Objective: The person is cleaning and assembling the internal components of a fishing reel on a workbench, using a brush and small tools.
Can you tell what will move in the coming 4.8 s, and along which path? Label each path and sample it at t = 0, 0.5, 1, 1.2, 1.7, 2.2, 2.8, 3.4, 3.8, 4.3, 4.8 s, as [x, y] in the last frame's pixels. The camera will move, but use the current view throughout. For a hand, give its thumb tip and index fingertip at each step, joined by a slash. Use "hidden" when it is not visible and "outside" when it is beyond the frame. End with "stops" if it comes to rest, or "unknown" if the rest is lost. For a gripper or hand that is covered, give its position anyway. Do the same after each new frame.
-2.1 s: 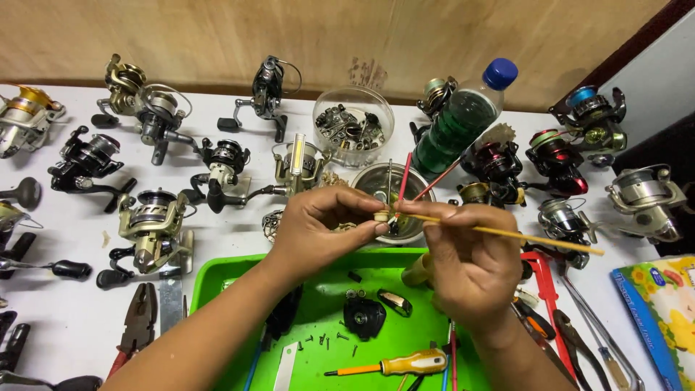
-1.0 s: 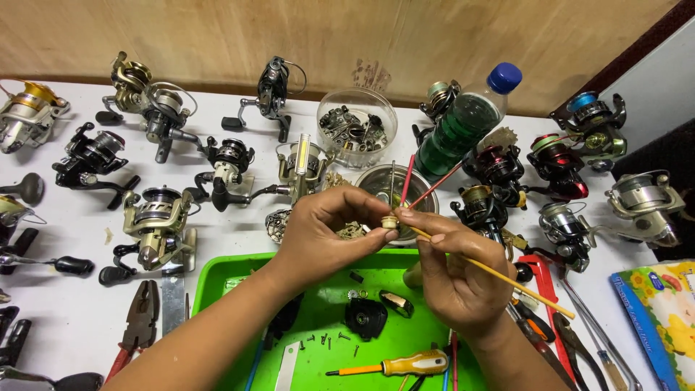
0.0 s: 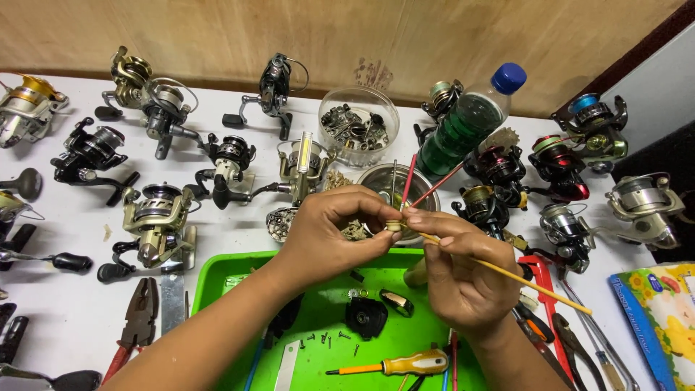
thin yellow wooden stick: [497, 269] [485, 276] [477, 273] [479, 268] [489, 267] [494, 267] [489, 264] [481, 253] [475, 252] [473, 248] [468, 245]
small cream plastic bushing: [393, 226] [394, 227] [393, 225] [393, 226] [395, 225] [398, 224] [395, 217] [392, 212] stops
left hand: [398, 234]/[399, 219] [398, 233]/[398, 220] [394, 229]/[395, 218] [395, 229]/[397, 217] [396, 229]/[398, 217] [401, 235]/[405, 212] [398, 230]/[404, 212] [392, 223]/[401, 208] [391, 218]/[402, 199] [389, 214]/[395, 204] [389, 209]/[393, 204]
right hand: [432, 248]/[449, 248] [421, 248]/[441, 249] [417, 244]/[435, 246] [422, 244]/[437, 245] [428, 244]/[440, 246] [434, 246]/[448, 243] [430, 245]/[443, 242] [425, 238]/[438, 234] [424, 235]/[436, 231] [420, 232]/[433, 229] [410, 226]/[421, 232]

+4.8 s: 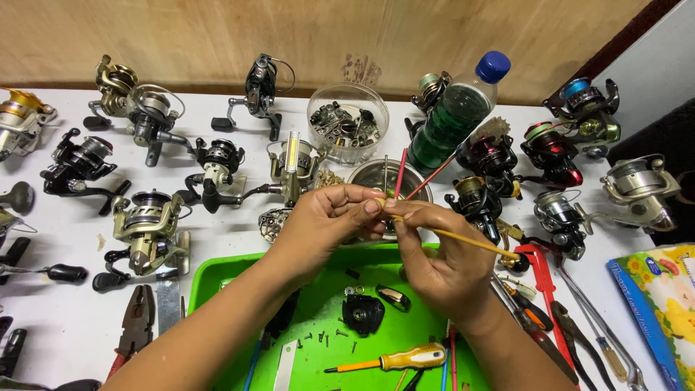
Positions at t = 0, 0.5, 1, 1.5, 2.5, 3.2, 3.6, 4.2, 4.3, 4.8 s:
thin yellow wooden stick: [453, 236] [448, 231] [522, 165] [411, 321] [386, 359] stops
small cream plastic bushing: [379, 202] [377, 200] [385, 201] [349, 265] [287, 373] stops
stained beige rag: [329, 180] [329, 180] [329, 180] [329, 180] [329, 180] [339, 200] [286, 207] [266, 206] [262, 201] [281, 167]
left hand: [376, 204]/[381, 198] [374, 205]/[379, 201] [388, 213]/[394, 195] [292, 333]/[291, 335] [263, 270]/[278, 221] [142, 203]/[216, 165] [251, 192]/[286, 179] [145, 201]/[262, 163] [142, 204]/[258, 164] [125, 208]/[266, 160]
right hand: [394, 220]/[404, 225] [393, 216]/[403, 219] [466, 198]/[470, 178] [434, 365]/[423, 329] [511, 267]/[504, 235] [332, 178]/[335, 186] [289, 201]/[276, 195] [258, 229]/[241, 217] [252, 227]/[239, 212] [266, 186]/[261, 173]

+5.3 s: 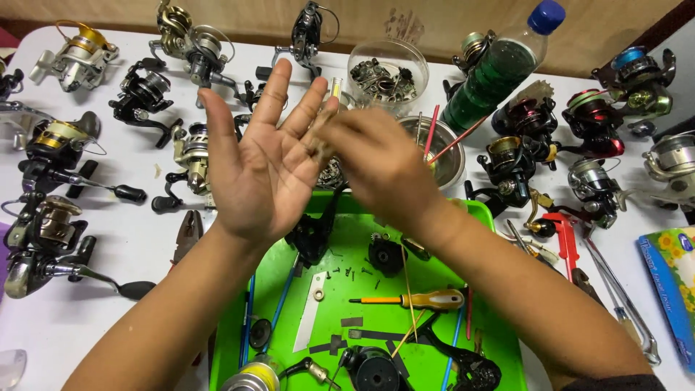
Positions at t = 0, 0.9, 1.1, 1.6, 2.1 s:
stained beige rag: [321, 147] [356, 151] [362, 152] [368, 154] [372, 161]
left hand: [201, 100]/[289, 60] [326, 201]/[350, 186] [332, 225]/[374, 176] [292, 219]/[303, 148] [99, 187]/[75, 159]
right hand: [330, 142]/[320, 129] [319, 162]/[299, 155] [375, 134]/[345, 129] [369, 132]/[354, 119] [384, 148]/[380, 147]

